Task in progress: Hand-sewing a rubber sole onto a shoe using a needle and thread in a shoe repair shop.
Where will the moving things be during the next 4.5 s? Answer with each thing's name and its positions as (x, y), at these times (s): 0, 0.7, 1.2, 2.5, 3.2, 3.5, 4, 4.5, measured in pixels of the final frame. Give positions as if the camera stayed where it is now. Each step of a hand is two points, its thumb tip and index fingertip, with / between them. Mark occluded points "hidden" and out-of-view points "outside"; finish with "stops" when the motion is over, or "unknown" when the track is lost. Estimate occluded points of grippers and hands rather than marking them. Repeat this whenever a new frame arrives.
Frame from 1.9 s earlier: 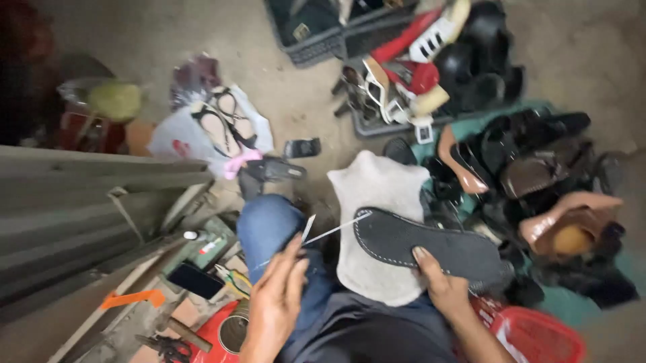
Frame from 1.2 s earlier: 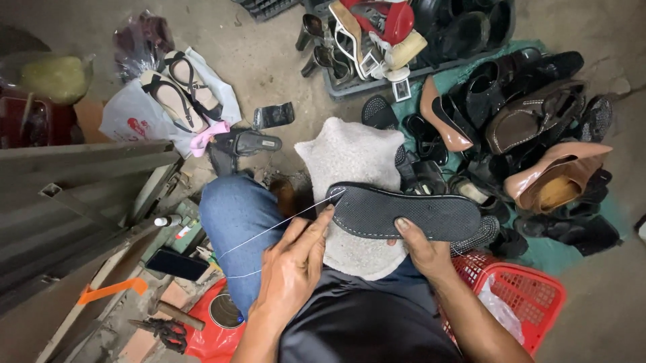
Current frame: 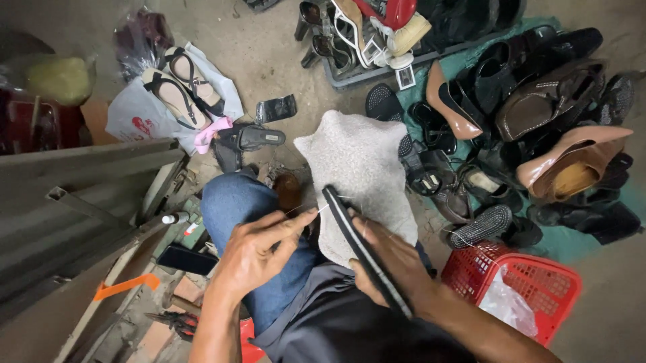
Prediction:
black sandal with rubber sole: (365, 252) (314, 277) (311, 264) (307, 249) (294, 248) (309, 250) (317, 244) (315, 250)
stitching awl: (311, 216) (283, 229) (276, 223) (243, 251) (263, 233) (273, 253) (279, 208) (244, 263)
white thread: (303, 210) (303, 210) (309, 212) (269, 227) (267, 212) (269, 233) (294, 209) (263, 235)
left hand: (295, 238)/(311, 213) (277, 240)/(283, 228) (270, 229)/(282, 221) (272, 246)/(243, 257) (276, 239)/(268, 209) (284, 264)/(283, 259) (282, 210)/(279, 196) (245, 278)/(243, 281)
right hand: (356, 264)/(360, 225) (335, 288)/(323, 246) (321, 213)/(312, 197) (318, 212)/(307, 191) (303, 264)/(293, 232) (310, 264)/(304, 210) (319, 253)/(316, 219) (315, 254)/(310, 221)

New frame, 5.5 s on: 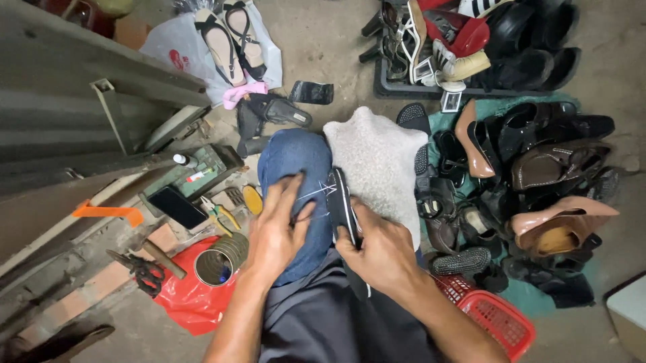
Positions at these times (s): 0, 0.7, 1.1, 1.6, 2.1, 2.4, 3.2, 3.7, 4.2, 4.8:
black sandal with rubber sole: (348, 230) (353, 232) (351, 229) (399, 210) (405, 211) (401, 213) (369, 230) (366, 229) (358, 231) (358, 226)
stitching awl: (297, 214) (325, 204) (315, 204) (346, 197) (353, 190) (351, 187) (334, 189) (328, 192) (333, 188) (332, 186)
white thread: (316, 193) (362, 198) (365, 205) (315, 190) (315, 190) (315, 190) (315, 190) (379, 209) (361, 183) (355, 183)
left hand: (311, 205)/(304, 174) (318, 218)/(333, 194) (319, 216)/(325, 193) (331, 224)/(341, 199) (340, 208)/(358, 194) (335, 213)/(348, 189) (313, 205)/(335, 189) (327, 196)/(323, 200) (337, 190)/(333, 196) (339, 184)/(336, 187)
right hand: (343, 230)/(351, 198) (424, 225)/(443, 250) (389, 297)/(390, 245) (440, 227)/(442, 217) (445, 226)/(448, 217) (421, 246)/(433, 208) (360, 256)/(370, 212) (429, 211)/(437, 200) (371, 209)/(368, 206) (364, 194)/(355, 178)

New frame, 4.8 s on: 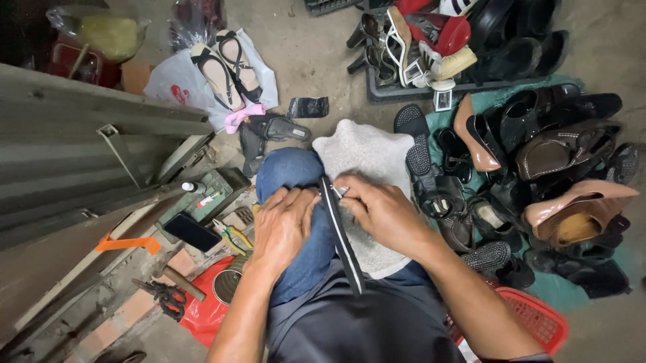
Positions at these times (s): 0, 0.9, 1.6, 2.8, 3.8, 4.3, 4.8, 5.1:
black sandal with rubber sole: (341, 234) (337, 229) (349, 223) (340, 226) (340, 222) (348, 221) (372, 210) (399, 206)
stitching awl: (314, 198) (270, 222) (313, 227) (155, 305) (304, 205) (309, 207) (314, 199) (330, 198)
white thread: (340, 192) (299, 200) (310, 196) (317, 182) (343, 201) (329, 204) (269, 212) (298, 202)
left hand: (319, 195)/(319, 198) (288, 220)/(265, 229) (324, 228)/(321, 221) (161, 306)/(155, 308) (309, 211)/(313, 189) (314, 208)/(318, 190) (319, 209)/(319, 183) (322, 221)/(329, 197)
right hand: (346, 201)/(336, 187) (375, 235)/(367, 229) (352, 259)/(355, 205) (439, 188)/(445, 195) (371, 247)/(356, 218) (363, 293)/(395, 256) (377, 234)/(373, 235) (418, 219)/(410, 234)

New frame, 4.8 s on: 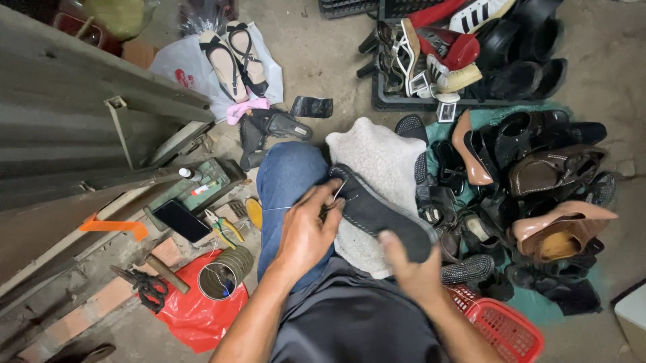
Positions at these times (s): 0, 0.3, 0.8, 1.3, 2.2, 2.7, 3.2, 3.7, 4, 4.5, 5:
black sandal with rubber sole: (384, 215) (411, 212) (411, 214) (402, 223) (356, 232) (354, 234) (354, 237) (349, 237) (349, 237) (363, 233) (370, 220)
stitching awl: (332, 198) (351, 198) (361, 194) (357, 193) (328, 196) (331, 197) (334, 201) (288, 214) (296, 210) (324, 198) (333, 217)
white thread: (283, 208) (312, 200) (312, 200) (312, 200) (312, 200) (351, 196) (346, 194) (319, 201) (309, 203) (327, 195) (334, 202)
left hand: (336, 208)/(338, 183) (342, 219)/(350, 196) (350, 217)/(366, 199) (335, 217)/(358, 202) (315, 206)/(324, 192) (337, 199)/(333, 202) (342, 211)/(337, 202) (319, 221)/(283, 226) (333, 219)/(286, 224) (325, 209)/(330, 188) (339, 231)/(334, 231)
right hand: (388, 238)/(384, 239) (431, 226)/(421, 240) (431, 228)/(422, 250) (413, 251)/(410, 241) (379, 282)/(372, 235) (365, 201)/(364, 194) (356, 199)/(351, 191) (383, 220)/(380, 202) (420, 301)/(434, 298) (368, 278)/(371, 221) (378, 259)/(377, 202)

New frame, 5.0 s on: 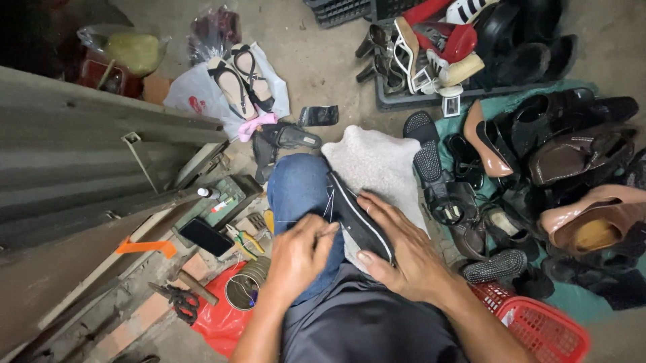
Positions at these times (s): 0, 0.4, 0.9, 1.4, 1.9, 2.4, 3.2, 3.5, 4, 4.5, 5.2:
black sandal with rubber sole: (358, 220) (362, 222) (365, 219) (340, 228) (340, 228) (340, 228) (355, 220) (385, 211) (392, 212) (391, 212) (352, 234)
stitching awl: (323, 220) (311, 210) (281, 241) (152, 326) (291, 219) (306, 213) (320, 215) (337, 214) (345, 199) (345, 200) (322, 209)
white thread: (329, 206) (324, 201) (317, 206) (280, 223) (315, 194) (317, 203) (277, 215) (294, 210) (305, 207) stops
left hand: (330, 233)/(326, 234) (314, 212)/(306, 215) (294, 254)/(290, 253) (135, 320)/(146, 325) (308, 210)/(298, 181) (313, 213)/(324, 200) (322, 217)/(328, 192) (338, 219)/(336, 191) (339, 222)/(343, 202) (336, 226)/(343, 203) (308, 223)/(325, 207)
right hand: (365, 258)/(363, 202) (367, 265)/(374, 201) (374, 255)/(387, 222) (408, 240)/(413, 243) (354, 192)/(351, 172) (418, 186)/(421, 221) (371, 272)/(381, 231) (405, 228)/(404, 232) (417, 226)/(411, 232) (417, 227)/(409, 236) (343, 275)/(356, 225)

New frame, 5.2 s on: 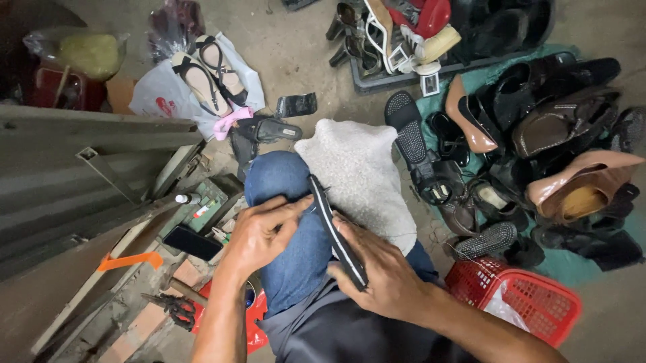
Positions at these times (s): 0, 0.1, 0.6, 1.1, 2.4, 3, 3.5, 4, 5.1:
black sandal with rubber sole: (336, 232) (335, 232) (328, 235) (325, 238) (318, 237) (321, 230) (338, 220) (343, 215) (322, 220)
stitching awl: (306, 205) (306, 206) (303, 204) (300, 205) (259, 243) (295, 243) (289, 215) (259, 260) (280, 213)
white thread: (315, 210) (315, 210) (329, 193) (321, 195) (291, 203) (287, 206) (301, 197) (305, 204) (296, 194)
left hand: (292, 221)/(309, 202) (294, 221)/(308, 203) (304, 211)/(304, 211) (303, 209)/(307, 210) (278, 229)/(275, 247) (311, 240)/(312, 237) (296, 208)/(286, 228) (275, 270)/(259, 275) (300, 217)/(280, 180)
right hand: (332, 272)/(341, 221) (337, 313)/(337, 221) (343, 209)/(336, 185) (339, 203)/(329, 198) (375, 244)/(363, 245) (325, 306)/(328, 204) (352, 289)/(361, 183) (357, 273)/(360, 191) (323, 189)/(321, 175)

